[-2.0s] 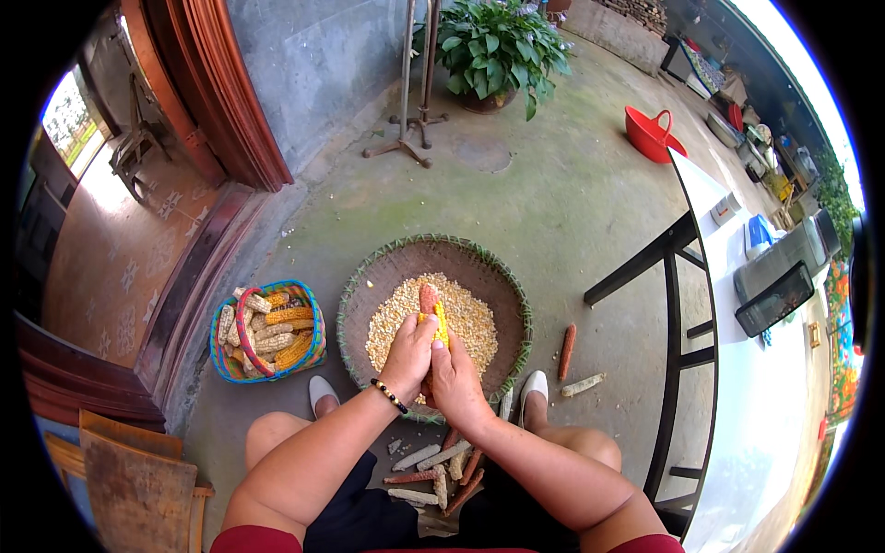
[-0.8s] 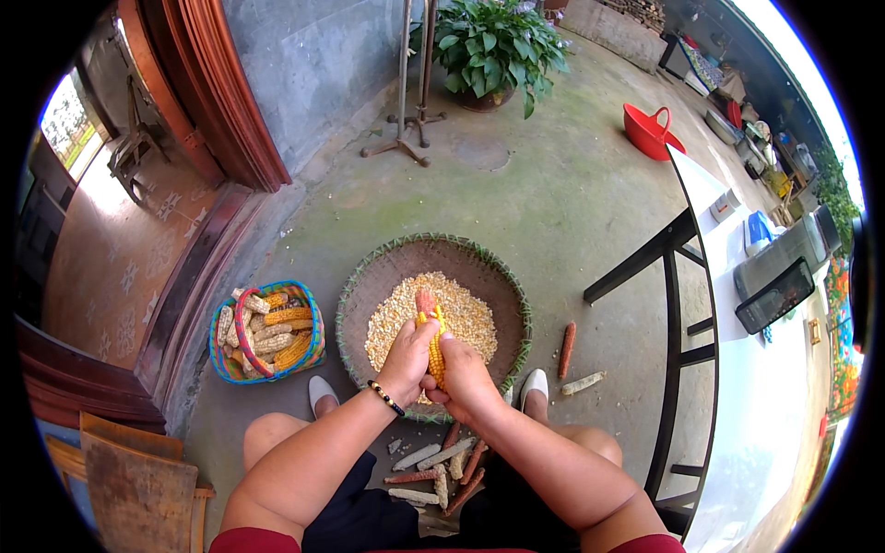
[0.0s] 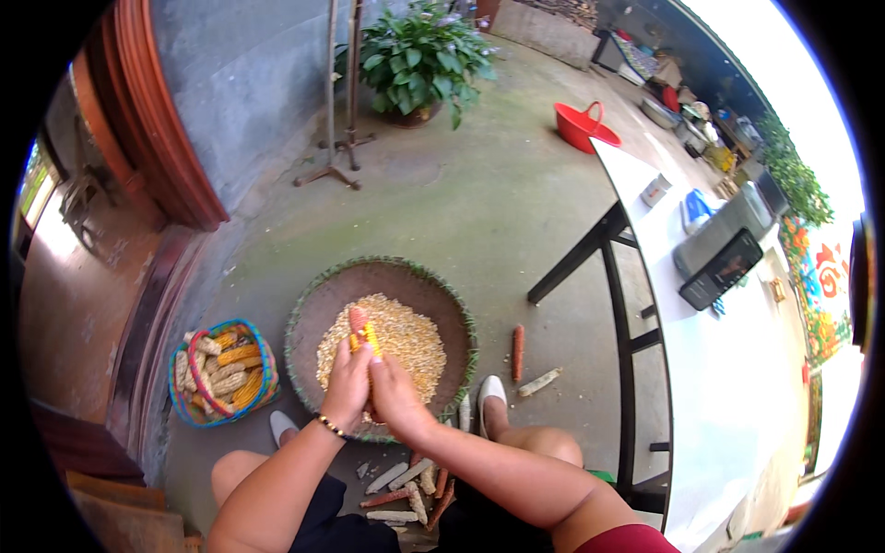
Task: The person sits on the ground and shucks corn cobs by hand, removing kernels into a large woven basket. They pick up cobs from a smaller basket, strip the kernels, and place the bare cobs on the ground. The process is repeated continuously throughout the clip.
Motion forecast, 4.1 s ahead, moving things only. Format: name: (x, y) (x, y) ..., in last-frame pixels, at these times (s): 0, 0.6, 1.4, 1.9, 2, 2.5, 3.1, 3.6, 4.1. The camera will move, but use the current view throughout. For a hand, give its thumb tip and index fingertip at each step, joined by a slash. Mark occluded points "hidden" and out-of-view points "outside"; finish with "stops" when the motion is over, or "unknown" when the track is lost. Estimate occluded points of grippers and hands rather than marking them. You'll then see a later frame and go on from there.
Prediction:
left hand: (365, 345)/(369, 342) (343, 340)/(356, 343) (355, 349)/(365, 350) stops
right hand: (374, 357)/(364, 363) (355, 365)/(358, 356) (355, 367)/(361, 362) (355, 365)/(363, 354) (354, 364)/(363, 352) (356, 363)/(360, 353) (359, 359)/(364, 354) (366, 348)/(369, 339) (365, 351)/(367, 343)

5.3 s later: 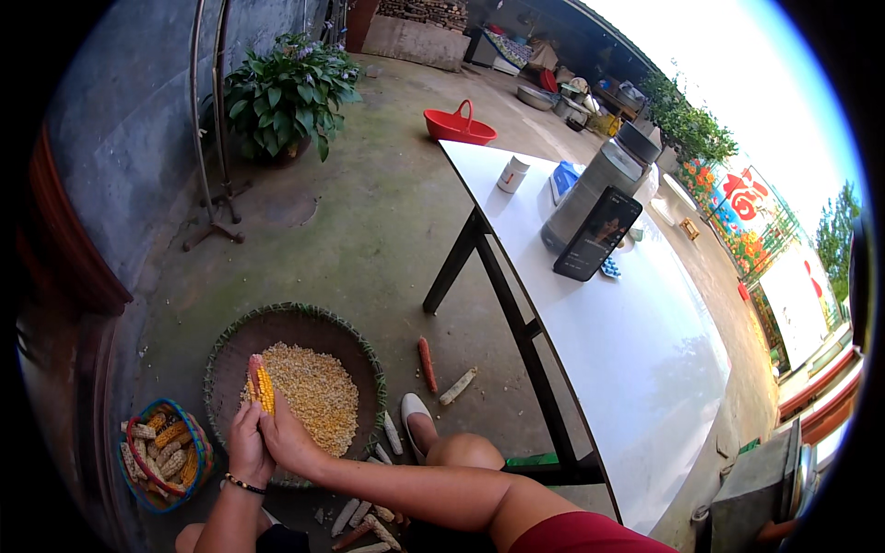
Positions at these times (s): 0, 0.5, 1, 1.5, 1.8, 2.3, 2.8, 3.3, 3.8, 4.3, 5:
yellow corn cob with red core: (264, 395) (262, 395) (261, 396) (261, 418) (264, 430) (264, 435) (260, 432) (265, 433) (262, 433) (257, 432) (256, 429)
left hand: (253, 402)/(266, 396) (252, 398)/(266, 394) (251, 402)/(263, 398) (225, 382)/(252, 382) (222, 372)/(243, 376) (224, 376)/(243, 384) (220, 369)/(237, 379) (223, 375)/(238, 384) (219, 374)/(232, 383) (213, 373)/(226, 383) (206, 370)/(221, 379)
right hand: (262, 412)/(266, 395) (257, 413)/(262, 388) (258, 418)/(265, 391) (264, 434)/(256, 414) (268, 426)/(255, 438) (257, 428)/(251, 445) (260, 421)/(246, 441) (261, 425)/(257, 445) (257, 421)/(256, 443) (255, 423)/(251, 440) (255, 419)/(246, 440)

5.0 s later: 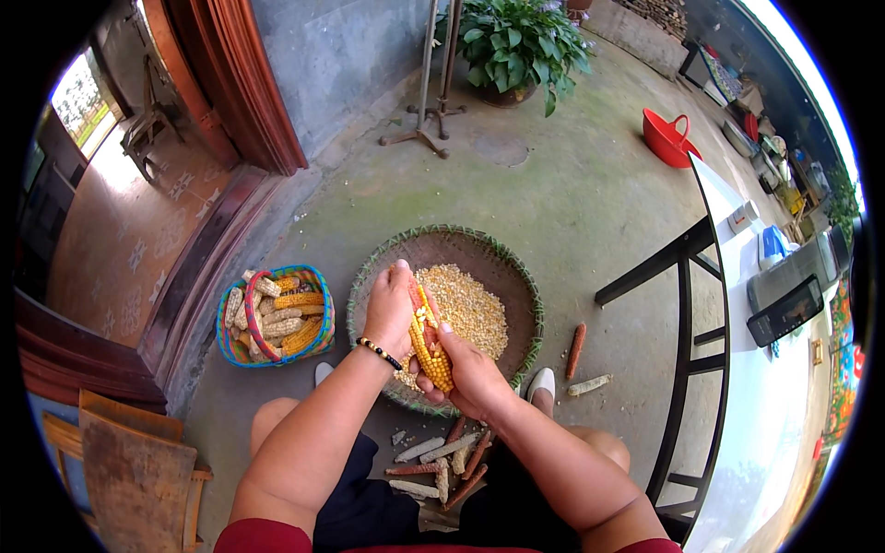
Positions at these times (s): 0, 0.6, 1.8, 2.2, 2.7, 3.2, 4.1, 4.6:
yellow corn cob with red core: (427, 339) (424, 334) (422, 330) (422, 332) (420, 328) stops
left hand: (399, 259)/(410, 275) (399, 258)/(411, 272) (393, 255)/(405, 271) (392, 258)/(402, 272) (385, 257)/(395, 271) (386, 250)/(402, 264) (380, 251)/(394, 264) (376, 252)/(390, 264)
right hand: (439, 329)/(413, 345) (440, 329)/(411, 344) (436, 337)/(420, 343) (433, 334)/(418, 348) (434, 340)/(423, 350) (443, 334)/(421, 345) (448, 330)/(424, 341) (438, 339)/(430, 354)

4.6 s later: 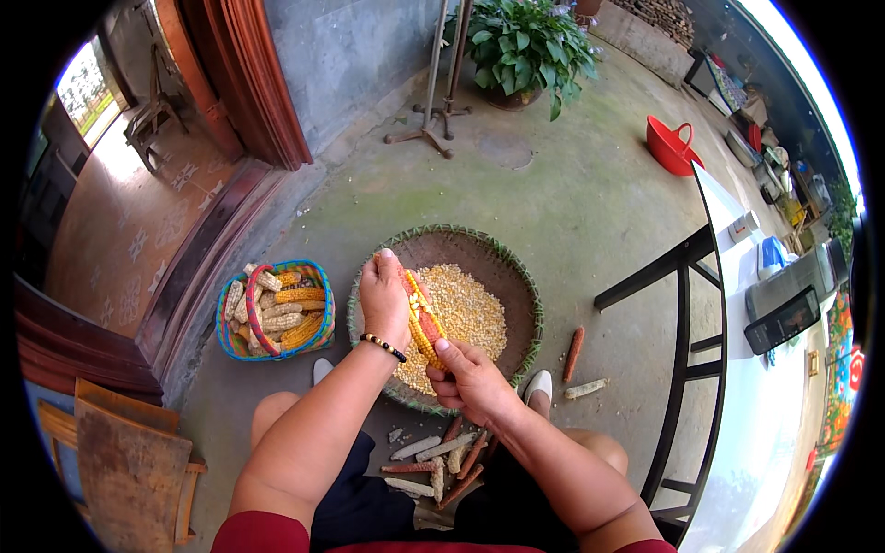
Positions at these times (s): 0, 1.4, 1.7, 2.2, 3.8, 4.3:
yellow corn cob with red core: (423, 319) (421, 314) (417, 309) (417, 308) (469, 344) (458, 318)
left hand: (382, 249)/(395, 262) (372, 250)/(388, 263) (367, 246)/(387, 259) (367, 243)/(387, 256) (465, 283)/(485, 294) (464, 301)/(471, 300)
right hand: (441, 337)/(432, 352) (449, 327)/(434, 335) (450, 332)/(427, 323) (445, 335)/(433, 346) (476, 274)/(483, 287) (469, 288)/(482, 297)

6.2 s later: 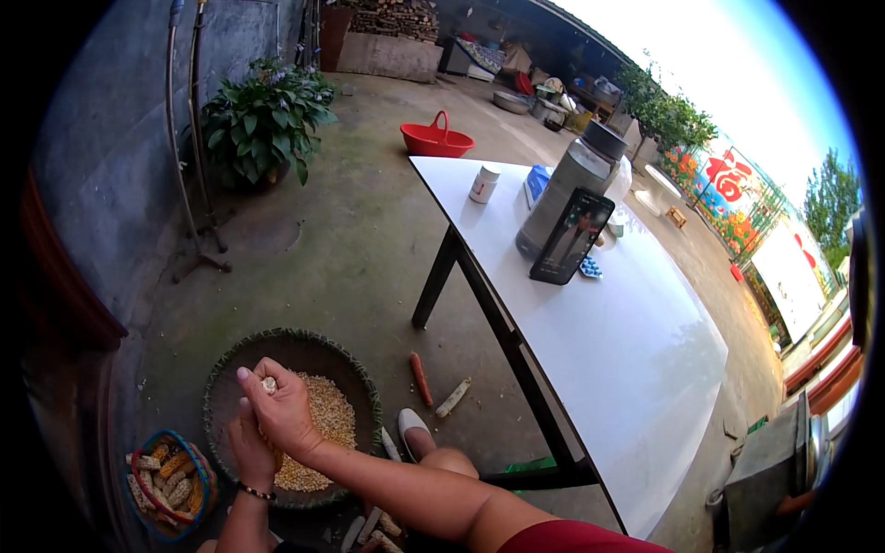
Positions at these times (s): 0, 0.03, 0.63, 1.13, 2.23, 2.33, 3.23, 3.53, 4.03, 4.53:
yellow corn cob with red core: (271, 406) (271, 406) (258, 419) (249, 431) (264, 408) (266, 409) (276, 403) (272, 408) stops
left hand: (239, 399)/(273, 415) (239, 399)/(273, 415) (260, 405)/(263, 409) (237, 401)/(254, 402) (238, 391)/(266, 409) (242, 394)/(268, 413) (239, 394)/(271, 421) (244, 397)/(269, 413) (257, 394)/(264, 407) (251, 397)/(258, 412)
right hand: (242, 372)/(256, 394) (241, 374)/(255, 396) (233, 391)/(250, 400) (223, 405)/(242, 412) (234, 373)/(249, 396) (236, 373)/(251, 398) (249, 363)/(262, 388) (244, 370)/(257, 396) stops

